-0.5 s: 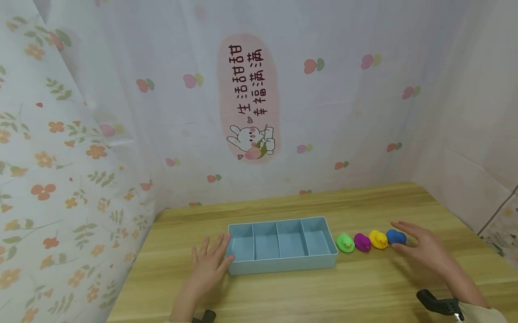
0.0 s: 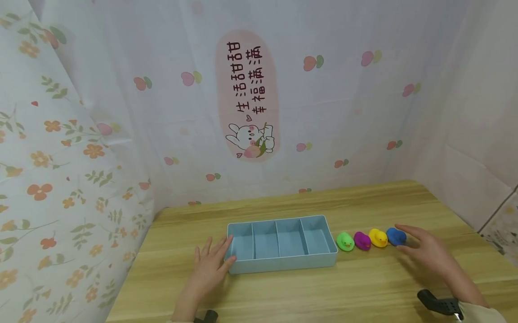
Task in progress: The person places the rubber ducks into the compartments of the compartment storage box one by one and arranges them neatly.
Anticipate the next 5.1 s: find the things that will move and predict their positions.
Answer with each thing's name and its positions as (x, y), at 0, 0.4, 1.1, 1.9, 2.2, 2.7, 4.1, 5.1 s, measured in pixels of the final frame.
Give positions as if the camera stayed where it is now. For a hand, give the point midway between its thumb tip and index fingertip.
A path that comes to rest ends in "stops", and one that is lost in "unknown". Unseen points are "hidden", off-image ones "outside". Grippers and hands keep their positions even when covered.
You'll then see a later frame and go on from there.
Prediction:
blue rubber duck: (397, 237) (397, 237) (397, 237) (399, 236) (400, 235) (395, 228) (358, 222) (338, 226)
right hand: (400, 237) (401, 235) (401, 236) (406, 236) (406, 234) (399, 229) (363, 225) (342, 228)

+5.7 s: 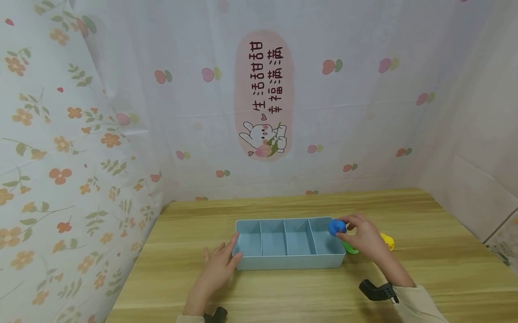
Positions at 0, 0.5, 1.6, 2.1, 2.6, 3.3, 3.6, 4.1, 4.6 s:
blue rubber duck: (338, 227) (327, 227) (302, 226) (290, 228) (275, 228) (251, 234) (249, 236) (248, 242) (248, 244)
right hand: (341, 230) (331, 230) (304, 227) (291, 228) (275, 229) (253, 235) (250, 238) (251, 243) (250, 244)

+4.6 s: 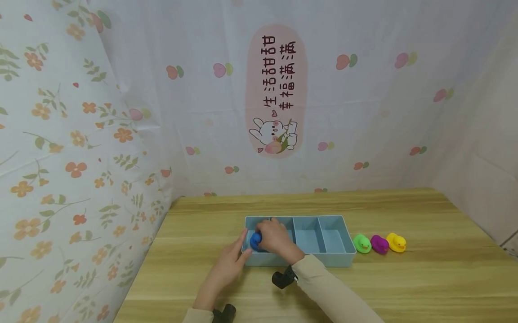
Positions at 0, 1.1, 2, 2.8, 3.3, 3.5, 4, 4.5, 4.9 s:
right hand: (259, 241) (262, 232) (284, 227) (301, 228) (313, 230) (318, 230) (328, 228) (350, 228) (364, 228)

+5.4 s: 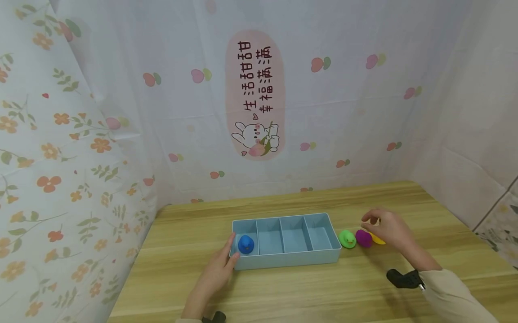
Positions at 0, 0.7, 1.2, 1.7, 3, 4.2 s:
yellow rubber duck: (378, 239) (378, 239) (379, 234) (380, 234) (381, 227) (368, 221)
right hand: (366, 226) (381, 231) (382, 236) (382, 238) (385, 229) (372, 222)

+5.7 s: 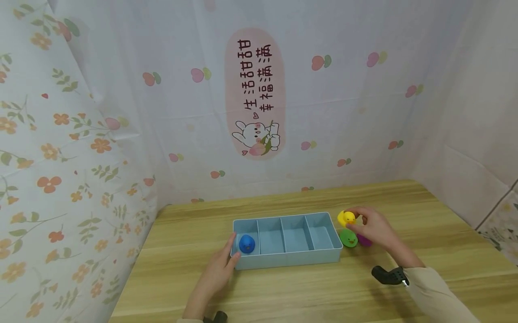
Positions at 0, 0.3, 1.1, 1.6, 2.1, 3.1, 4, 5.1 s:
yellow rubber duck: (346, 219) (342, 220) (330, 221) (325, 222) (314, 225) (293, 226) (272, 231) (269, 242)
right hand: (350, 220) (344, 221) (333, 223) (327, 226) (317, 228) (296, 228) (274, 234) (273, 243)

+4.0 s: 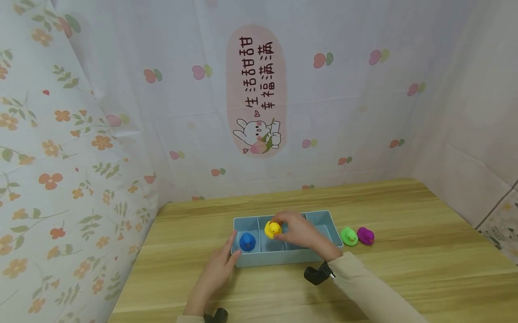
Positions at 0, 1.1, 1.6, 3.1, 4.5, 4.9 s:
yellow rubber duck: (273, 230) (270, 240) stops
right hand: (275, 232) (274, 241) (275, 241) (281, 234) (315, 228) (327, 225)

